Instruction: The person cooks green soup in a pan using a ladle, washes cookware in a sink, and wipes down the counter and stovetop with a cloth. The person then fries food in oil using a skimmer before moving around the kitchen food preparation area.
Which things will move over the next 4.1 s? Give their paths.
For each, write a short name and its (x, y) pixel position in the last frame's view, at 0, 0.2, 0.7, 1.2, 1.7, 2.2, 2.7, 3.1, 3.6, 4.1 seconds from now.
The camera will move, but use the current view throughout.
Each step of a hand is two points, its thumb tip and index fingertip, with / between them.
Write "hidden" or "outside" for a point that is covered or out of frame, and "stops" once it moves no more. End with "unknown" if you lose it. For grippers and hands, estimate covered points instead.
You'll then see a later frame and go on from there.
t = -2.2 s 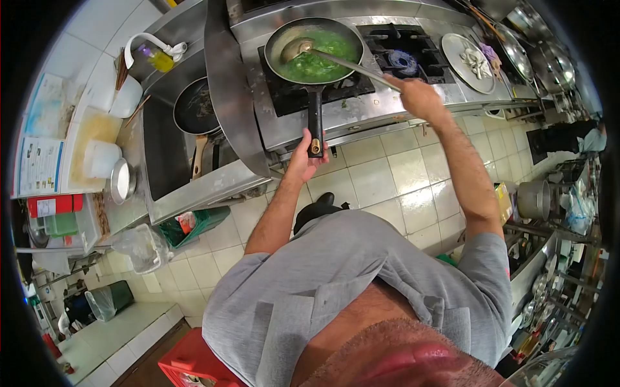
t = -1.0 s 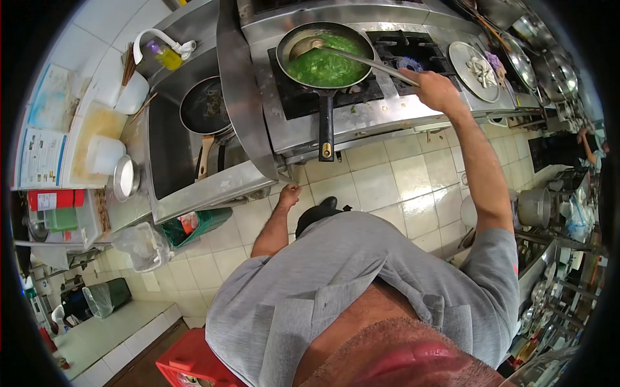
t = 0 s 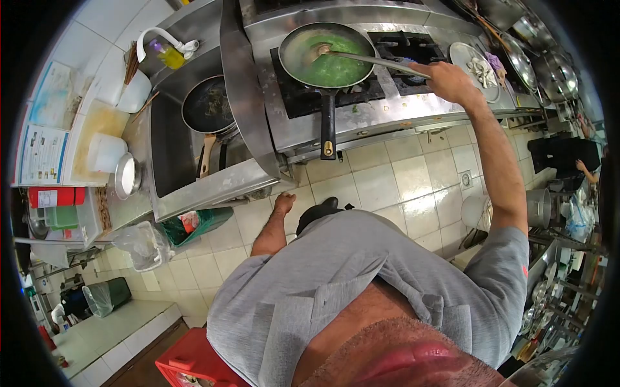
metal ladle with wooden handle: (380, 61) (383, 52) (388, 59) (368, 62) (370, 91) (387, 62) (379, 72) (392, 79) (385, 112) (364, 81)
left hand: (296, 193)/(292, 196) (295, 193)/(291, 197) (294, 192)/(289, 194) (295, 196)/(289, 197) (299, 193)/(294, 194) (323, 161)/(323, 165) (313, 141)/(333, 148) (312, 137)/(333, 143) (333, 133)/(341, 142) (331, 134)/(343, 143)
right hand: (434, 80)/(412, 60) (432, 87)/(421, 65) (421, 93)/(417, 73) (395, 92)/(393, 76) (396, 108)/(390, 106) (413, 105)/(412, 80) (401, 102)/(397, 79) (425, 121)/(417, 92) (428, 154)/(413, 130) (398, 117)/(386, 95)

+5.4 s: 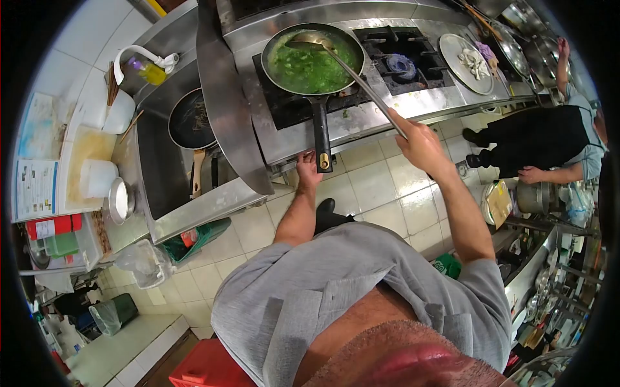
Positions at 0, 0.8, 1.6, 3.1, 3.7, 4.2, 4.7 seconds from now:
frying pan with black handle: (313, 60) (313, 60) (313, 60) (334, 66) (484, 137) (545, 270) (553, 305)
metal ladle with wooden handle: (368, 91) (341, 103) (369, 90) (398, 112) (516, 212) (533, 307) (529, 330)
left hand: (303, 148)/(312, 147) (302, 149)/(309, 148) (302, 150)/(309, 147) (340, 131)/(334, 138) (440, 208)/(444, 207) (507, 281)/(508, 276) (530, 290)/(531, 287)
right hand: (403, 134)/(392, 107) (369, 146)/(362, 122) (386, 123)/(388, 101) (419, 159)/(416, 142) (493, 245)/(499, 236) (511, 328)/(521, 321) (515, 338)/(519, 340)

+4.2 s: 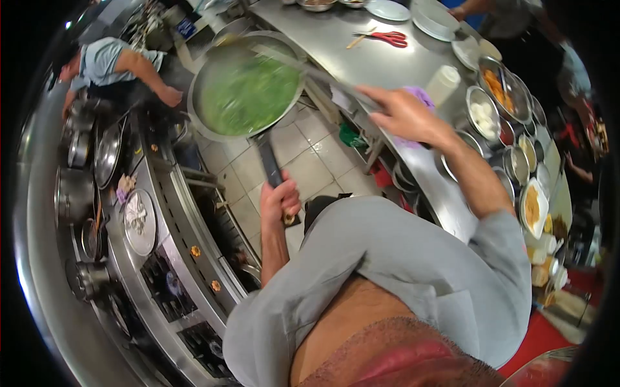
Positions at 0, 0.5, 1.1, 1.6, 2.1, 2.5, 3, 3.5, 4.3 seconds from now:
frying pan with black handle: (247, 87) outside outside outside outside outside outside outside outside
metal ladle with wooden handle: (318, 74) (382, 17) outside outside (450, 8) (449, 8) (445, 14) (451, 3) (464, 10)
left hand: (290, 180)/(285, 176) (308, 67)/(304, 64) (358, 30)/(351, 27) (394, 12)/(390, 12) (402, 11)/(400, 12) stops
right hand: (375, 115)/(357, 88) (403, 55)/(406, 36) outside outside (451, 14)/(454, 17) (454, 30)/(455, 24) (465, 46)/(459, 28) (462, 23)/(459, 11) (499, 44)/(481, 22)

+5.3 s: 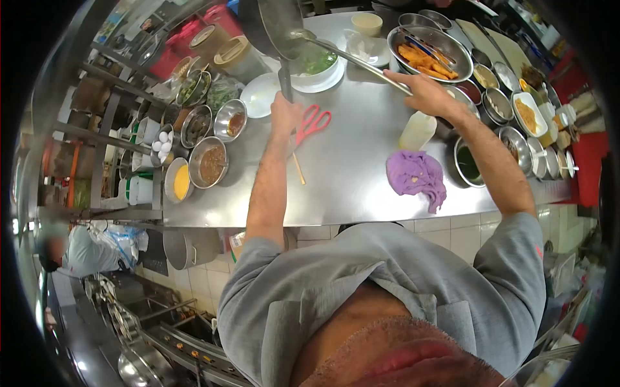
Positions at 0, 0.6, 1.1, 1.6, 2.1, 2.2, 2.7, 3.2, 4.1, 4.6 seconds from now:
frying pan with black handle: (271, 24) (236, 22) (413, 54) hidden (549, 361) (534, 374) (497, 385) stops
metal ladle with wooden handle: (360, 64) (356, 88) (530, 234) (566, 333) (543, 371) (537, 374) (518, 378) stops
left hand: (296, 99)/(288, 97) (289, 85)/(284, 86) (425, 182)/(423, 174) (563, 290)/(566, 283) (548, 344)/(549, 342) (540, 355)/(541, 353) (520, 368)/(520, 365) (556, 340)/(553, 341) outside (512, 352)/(510, 352)
right hand: (411, 94)/(387, 68) (378, 136)/(377, 110) (510, 282)/(508, 254) (549, 347)/(556, 336) (540, 364)/(537, 365) (536, 366)/(532, 367) (518, 371)/(513, 371) outside (514, 370)/(508, 372) (518, 366)/(512, 365)

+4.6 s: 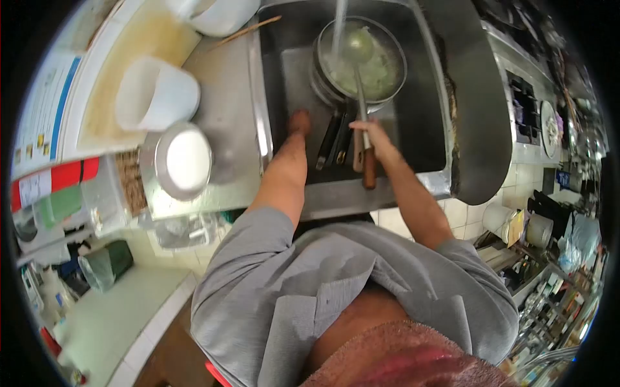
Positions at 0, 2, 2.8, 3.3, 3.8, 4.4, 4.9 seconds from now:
metal ladle with wooden handle: (361, 102) (391, 106) (519, 220) hidden hidden hidden hidden
purple and brown wiping cloth: hidden hidden hidden (582, 159) (578, 142) (580, 144) (572, 128)
metal tongs: hidden hidden hidden (581, 171) (581, 171) (573, 139) (567, 145)
left hand: (307, 115)/(306, 112) (343, 76)/(353, 64) (536, 204)/(539, 190) (555, 163)/(554, 153) (563, 144)/(563, 140) (558, 142)/(558, 139) (557, 147)/(557, 143)
right hand: (355, 120)/(358, 119) (390, 104)/(388, 86) (519, 248)/(521, 241) (542, 202)/(542, 196) (566, 137)/(566, 134) (569, 137)/(570, 133) (566, 119)/(565, 114)

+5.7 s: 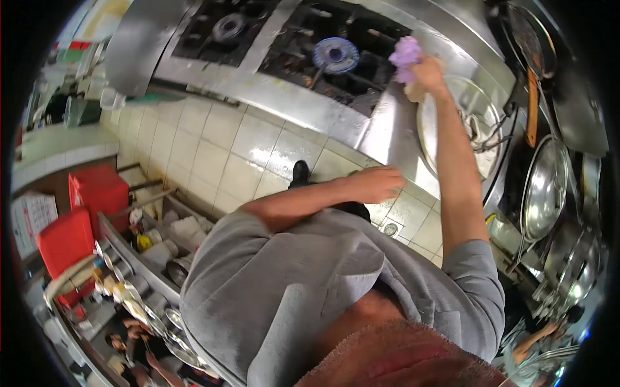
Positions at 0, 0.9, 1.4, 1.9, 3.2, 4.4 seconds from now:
purple and brown wiping cloth: (410, 64) (228, 68) outside (434, 17) outside (312, 123)
left hand: (393, 189)/(398, 177) (273, 101)/(278, 98) (221, 140)/(223, 145) (211, 193)/(209, 197) (163, 153)/(166, 154) (188, 148)/(189, 151)
right hand: (413, 67)/(409, 58) (256, 61)/(265, 46) outside (450, 27)/(454, 21) outside (362, 140)/(370, 136)

